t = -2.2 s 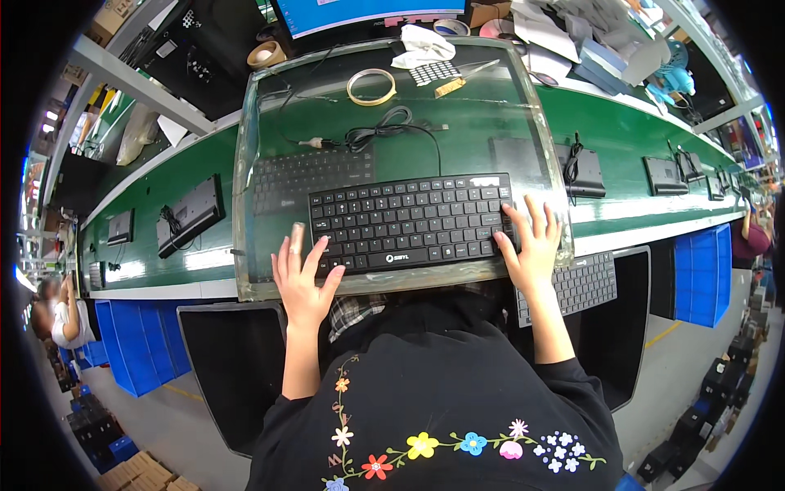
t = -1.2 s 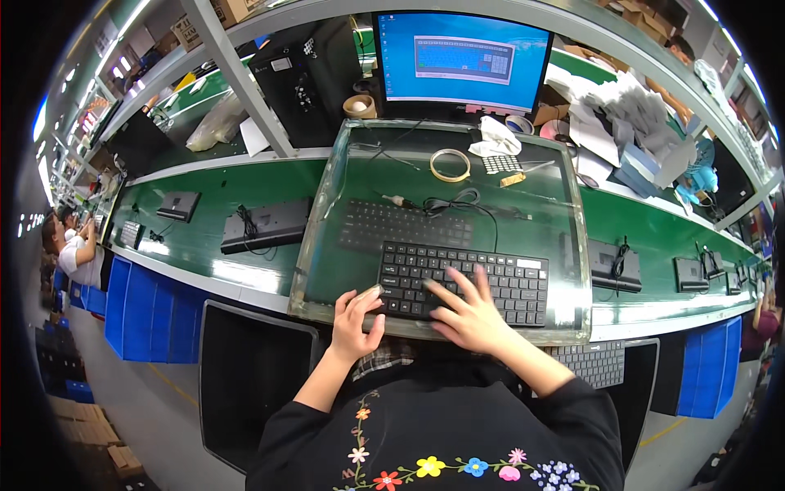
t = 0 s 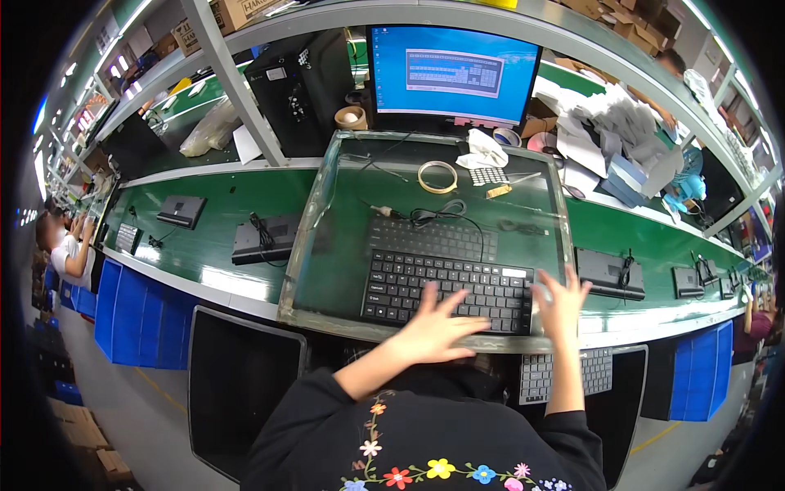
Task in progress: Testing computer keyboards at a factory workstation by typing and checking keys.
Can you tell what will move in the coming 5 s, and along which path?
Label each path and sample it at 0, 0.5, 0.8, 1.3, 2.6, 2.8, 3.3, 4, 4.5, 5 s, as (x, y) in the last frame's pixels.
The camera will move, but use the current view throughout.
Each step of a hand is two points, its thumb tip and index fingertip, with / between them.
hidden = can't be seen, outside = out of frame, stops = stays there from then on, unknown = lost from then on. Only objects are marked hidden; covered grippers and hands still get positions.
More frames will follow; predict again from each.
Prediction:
black wired keyboard: (448, 293) (452, 293) (459, 293) (465, 296) (480, 295) (531, 286) (602, 281) (622, 271) stops
black wired keyboard: (432, 239) (432, 239) (432, 239) (432, 239) (507, 252) (538, 269) (666, 313) (460, 301) stops
USB extension cable connector: (384, 210) (384, 210) (384, 210) (384, 210) (384, 210) (384, 210) (384, 210) (384, 210) (384, 210) (435, 219)
left hand: (469, 353)/(485, 321) (498, 352)/(516, 327) (426, 336)/(435, 310) (402, 237)/(408, 210) (393, 274)/(378, 237) (415, 270)/(406, 233) (566, 289)/(586, 294) (375, 294)/(365, 254) (385, 230)/(392, 204) (437, 232)/(437, 216)
right hand: (531, 286)/(540, 271) (523, 309)/(528, 288) (529, 282)/(546, 255) (461, 324)/(466, 299) (553, 281)/(554, 273) (573, 289)/(571, 291) (682, 387)/(678, 377) (563, 305)/(571, 300) (578, 270)/(577, 276) (459, 210)/(486, 178)

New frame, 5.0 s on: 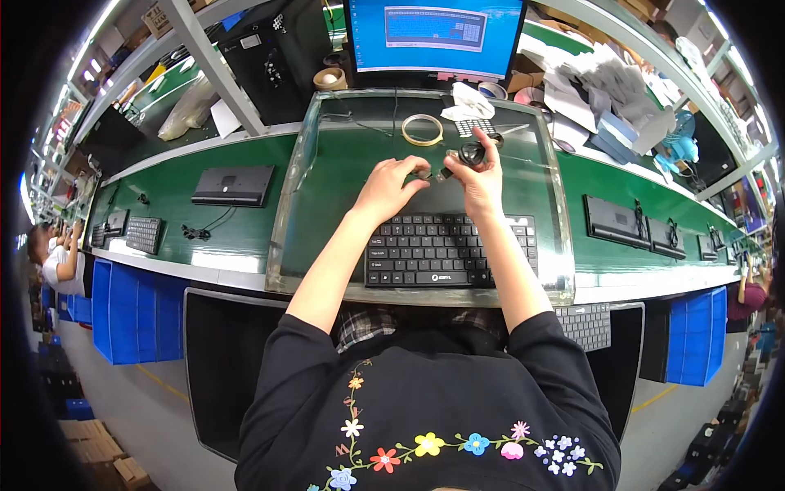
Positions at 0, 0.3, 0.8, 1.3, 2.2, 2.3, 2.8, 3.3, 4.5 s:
USB extension cable connector: (422, 173) (421, 171) (424, 168) (399, 151) stops
left hand: (425, 185)/(423, 169) (425, 181)/(424, 167) (421, 176)/(424, 167) (377, 239)/(361, 218) (375, 250)/(360, 198) (378, 249)/(361, 204) (379, 295)/(371, 265) (503, 279)/(514, 255) (446, 292)/(453, 250)
right hand: (446, 161)/(472, 129) (435, 153)/(460, 128) (433, 166)/(454, 142) (531, 258)/(545, 240) (526, 286)/(535, 276) (524, 276)/(542, 259) (450, 302)/(454, 270) (502, 237)/(503, 213) (462, 247)/(459, 228)

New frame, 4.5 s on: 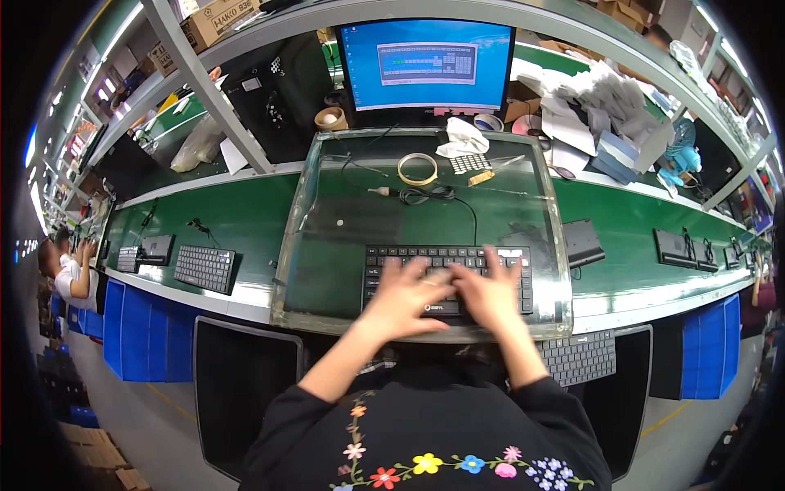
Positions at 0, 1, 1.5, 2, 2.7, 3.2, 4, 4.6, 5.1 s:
black wired keyboard: (448, 280) (449, 272) (467, 273) (475, 276) (609, 267) (583, 267) (615, 255) stops
black wired keyboard: (205, 268) (205, 268) (205, 268) (205, 268) (205, 268) (205, 268) (247, 265) (375, 307) (453, 282)
left hand: (442, 327)/(448, 287) (376, 307)/(367, 279) (367, 293)/(358, 269) (401, 202)/(404, 181) (359, 203)/(357, 181) (243, 254)/(235, 247) (214, 265)/(216, 268) (314, 320)/(328, 308) (348, 237)/(349, 221)
right hand: (458, 283)/(455, 265) (541, 297)/(546, 280) (508, 259)/(515, 245) (499, 240)/(504, 238) (562, 297)/(571, 277) (589, 287)/(584, 285) (624, 274)/(624, 277) (457, 301)/(468, 261) (470, 245)/(467, 229)

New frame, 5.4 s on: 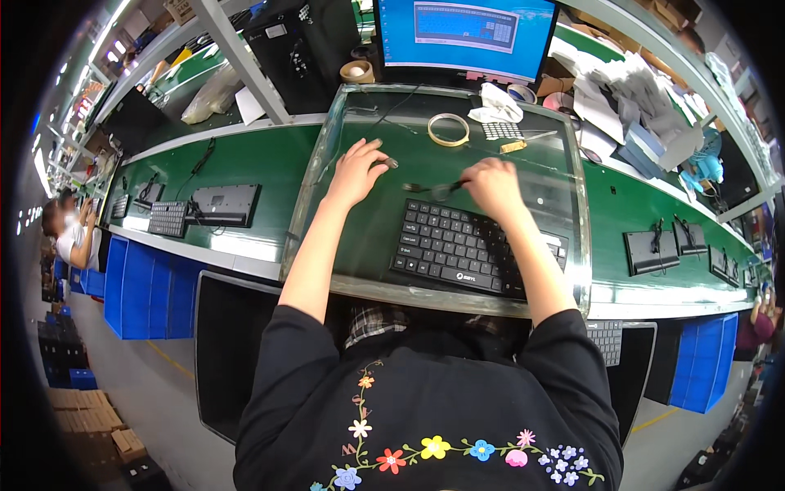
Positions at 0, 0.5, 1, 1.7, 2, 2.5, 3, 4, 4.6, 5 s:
black wired keyboard: (476, 249) (476, 249) (476, 249) (491, 260) (477, 253) stops
USB extension cable connector: (389, 162) (412, 171) (422, 168) (412, 158) stops
left hand: (384, 168)/(386, 158) (407, 178)/(408, 169) (417, 174)/(418, 164) (419, 266)/(405, 235) (409, 284)/(391, 233) (413, 243)/(394, 196) (400, 285)/(394, 256) (381, 251)/(382, 228) (390, 283)/(390, 244) (515, 328)/(534, 295)
right hand: (467, 188)/(465, 182) (439, 183)/(437, 176) (446, 178)/(445, 174) (561, 288)/(572, 281) (554, 270)/(562, 259) (551, 293)/(557, 284) (526, 278)/(542, 256) (397, 258)/(393, 223) (406, 271)/(403, 237) (548, 267)/(560, 247)

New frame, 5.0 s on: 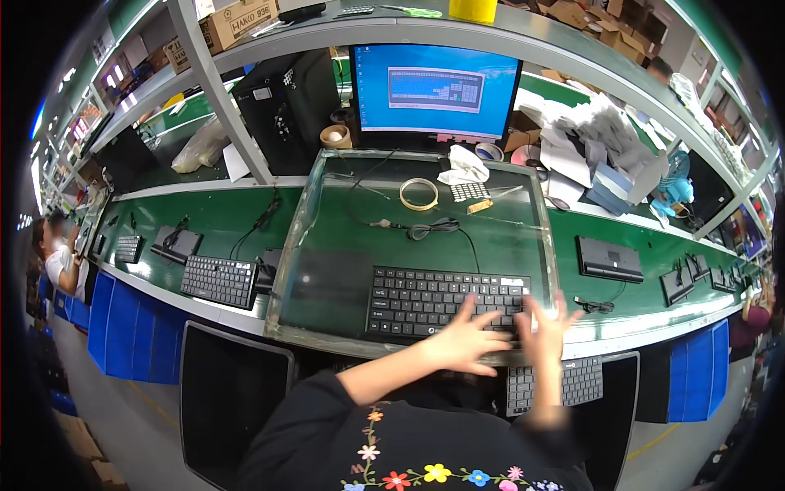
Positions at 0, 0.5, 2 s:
black wired keyboard: (449, 304) (448, 305) (475, 290)
left hand: (490, 375)/(507, 343) (380, 245)/(382, 224) (411, 273)/(408, 236)
right hand: (519, 316)/(528, 296) (491, 341)/(494, 323) (571, 392)/(574, 390)

